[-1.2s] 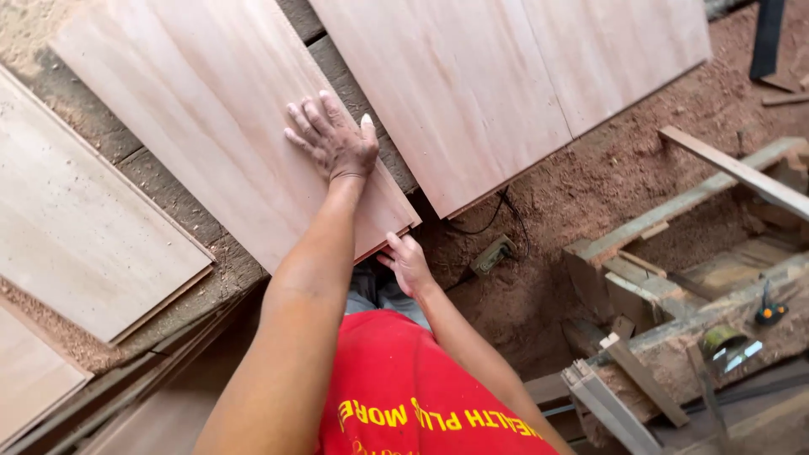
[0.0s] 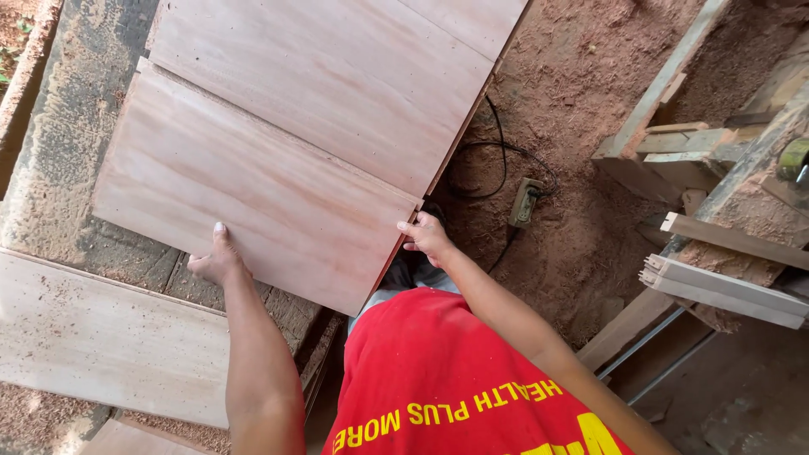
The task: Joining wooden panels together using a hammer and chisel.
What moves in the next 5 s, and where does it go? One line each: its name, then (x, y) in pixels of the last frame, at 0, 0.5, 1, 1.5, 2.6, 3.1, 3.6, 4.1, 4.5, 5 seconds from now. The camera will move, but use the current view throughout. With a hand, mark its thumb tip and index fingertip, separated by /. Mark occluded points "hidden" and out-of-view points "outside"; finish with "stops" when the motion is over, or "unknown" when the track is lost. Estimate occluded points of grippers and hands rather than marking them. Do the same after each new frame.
single pinkish wooden panel: (253, 197) (260, 182) (262, 176) (262, 171) (258, 170) (263, 171) (274, 186) (293, 171) (279, 172) (281, 175)
left hand: (222, 223)/(199, 249) (242, 204)/(200, 234) (246, 201)/(206, 230) (247, 202)/(206, 231) (248, 199)/(208, 229) (249, 197)/(211, 227) (251, 202)/(222, 236) (188, 81)/(156, 85) (185, 72)/(151, 79) (195, 81)/(161, 83)
right hand: (400, 222)/(400, 218) (441, 152)/(440, 150) (433, 152)/(432, 146) (436, 150)/(436, 145) (438, 148)/(439, 145) (441, 149)/(440, 144) (446, 158)/(450, 154) (463, 145)/(469, 141) (451, 149)/(467, 143) (449, 150)/(484, 130)

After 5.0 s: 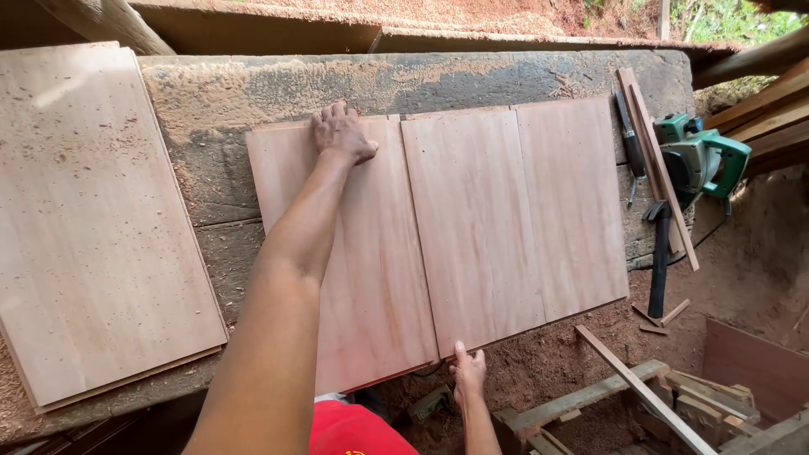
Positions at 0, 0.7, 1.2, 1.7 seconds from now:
single pinkish wooden panel: (348, 250) (342, 250) (330, 250) (327, 237)
left hand: (374, 150)/(348, 121) (374, 153)/(349, 123) (301, 283)/(255, 263) (328, 338)/(260, 335)
right hand: (457, 342)/(478, 347) (456, 339)/(463, 339) (459, 335)/(455, 338) (442, 330)/(441, 333)

